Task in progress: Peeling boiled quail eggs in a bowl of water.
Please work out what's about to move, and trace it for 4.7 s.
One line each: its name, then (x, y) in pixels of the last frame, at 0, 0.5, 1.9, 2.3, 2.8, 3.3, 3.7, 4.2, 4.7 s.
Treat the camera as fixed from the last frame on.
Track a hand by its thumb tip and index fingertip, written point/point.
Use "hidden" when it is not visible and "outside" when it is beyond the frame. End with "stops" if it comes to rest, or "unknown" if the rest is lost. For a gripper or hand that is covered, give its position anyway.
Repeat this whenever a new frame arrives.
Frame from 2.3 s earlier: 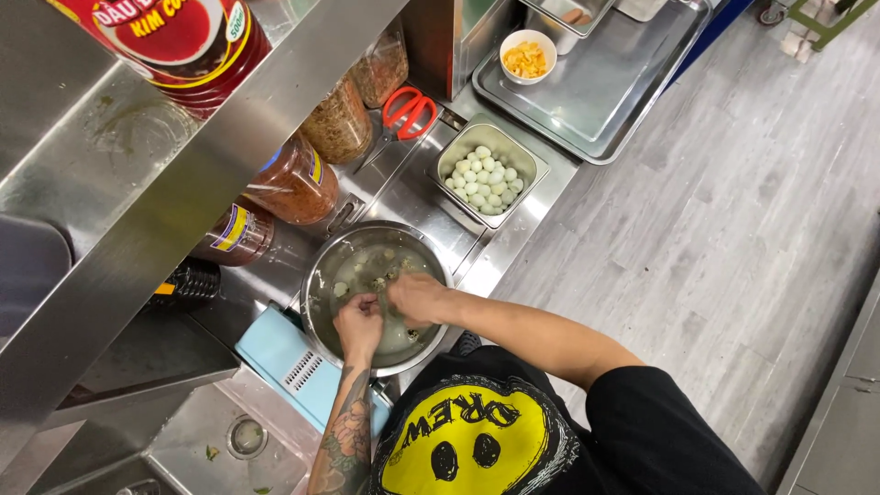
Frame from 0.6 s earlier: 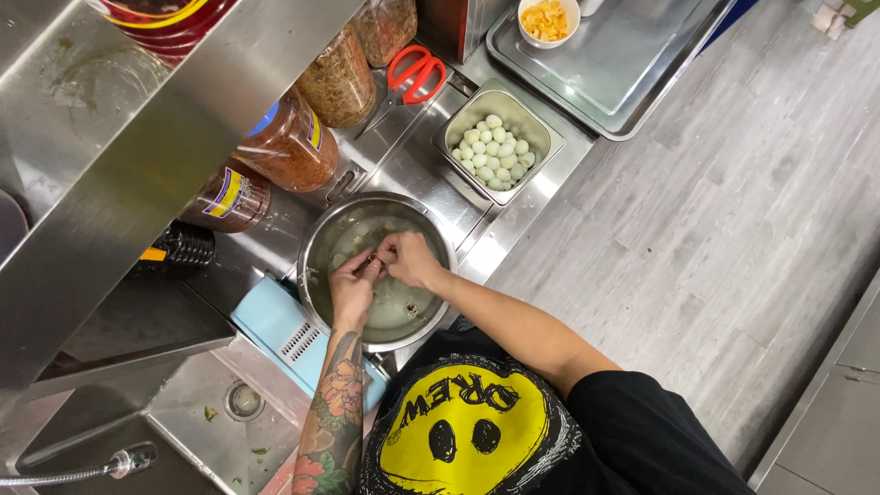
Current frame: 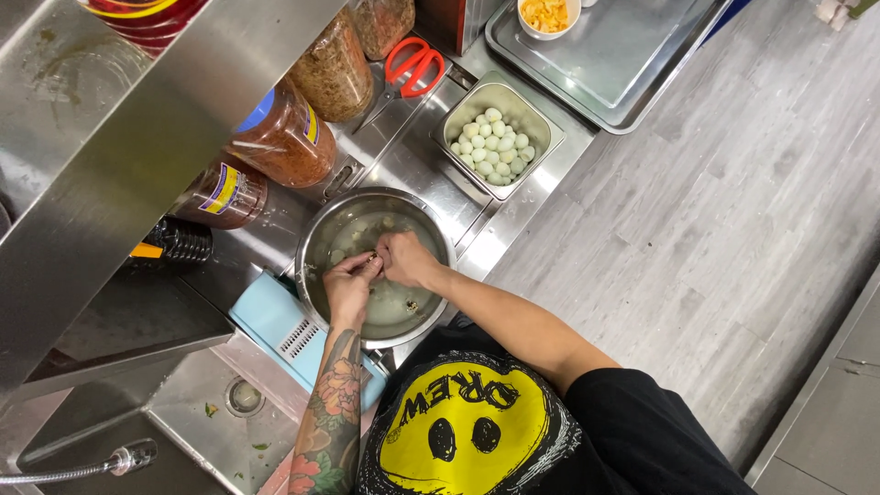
left hand: (378, 259)/(373, 252) (370, 256)/(368, 250) (374, 256)/(374, 246) (376, 259)/(374, 244) (377, 267)/(371, 261) (371, 255)/(372, 249) (360, 251)/(356, 255) (381, 299)/(386, 293) (371, 263)/(376, 265)
right hand: (385, 262)/(387, 259) (377, 254)/(378, 250) (377, 249)/(378, 248) (381, 252)/(387, 248) (393, 265)/(394, 259) (371, 246)/(375, 246) (367, 272)/(365, 251) (471, 159)/(490, 128) (379, 279)/(377, 271)

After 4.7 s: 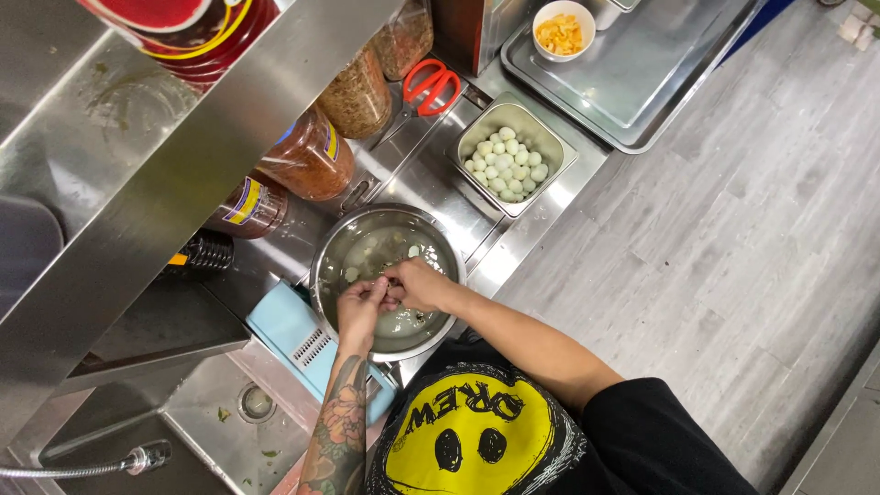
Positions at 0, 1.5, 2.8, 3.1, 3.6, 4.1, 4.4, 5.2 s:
left hand: (382, 280)/(387, 282) (374, 273)/(379, 272) stops
right hand: (389, 295)/(387, 287) (433, 306)/(428, 299) (387, 269)/(389, 265) (393, 270)/(389, 265) (397, 268)/(396, 267) stops

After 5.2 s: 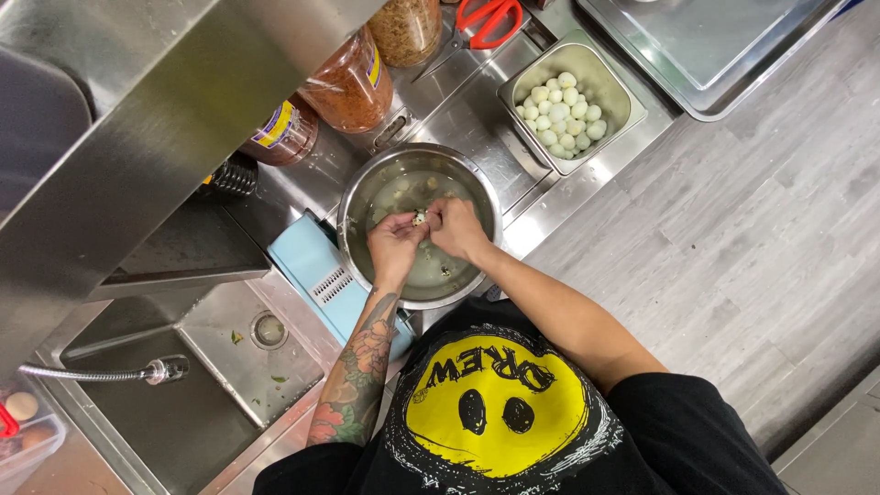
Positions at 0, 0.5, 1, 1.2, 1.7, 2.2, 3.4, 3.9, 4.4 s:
quail egg: (419, 219) (417, 220) (413, 217) (415, 215) (415, 216) (420, 217) (466, 175) hidden hidden
left hand: (424, 226)/(414, 217) (419, 224)/(414, 217) (413, 222)/(407, 213) (413, 220)/(411, 209) (410, 217)/(414, 211) (411, 216)/(416, 212) (451, 258)/(442, 242) (432, 233)/(427, 221) (409, 212)/(402, 199)
right hand: (433, 217)/(432, 217) (429, 226)/(435, 223) (427, 216)/(426, 207) (424, 212)/(424, 214) (440, 210)/(435, 199) (428, 212)/(422, 207) (464, 181)/(468, 166) (561, 109)/(560, 111) (418, 224)/(411, 209)

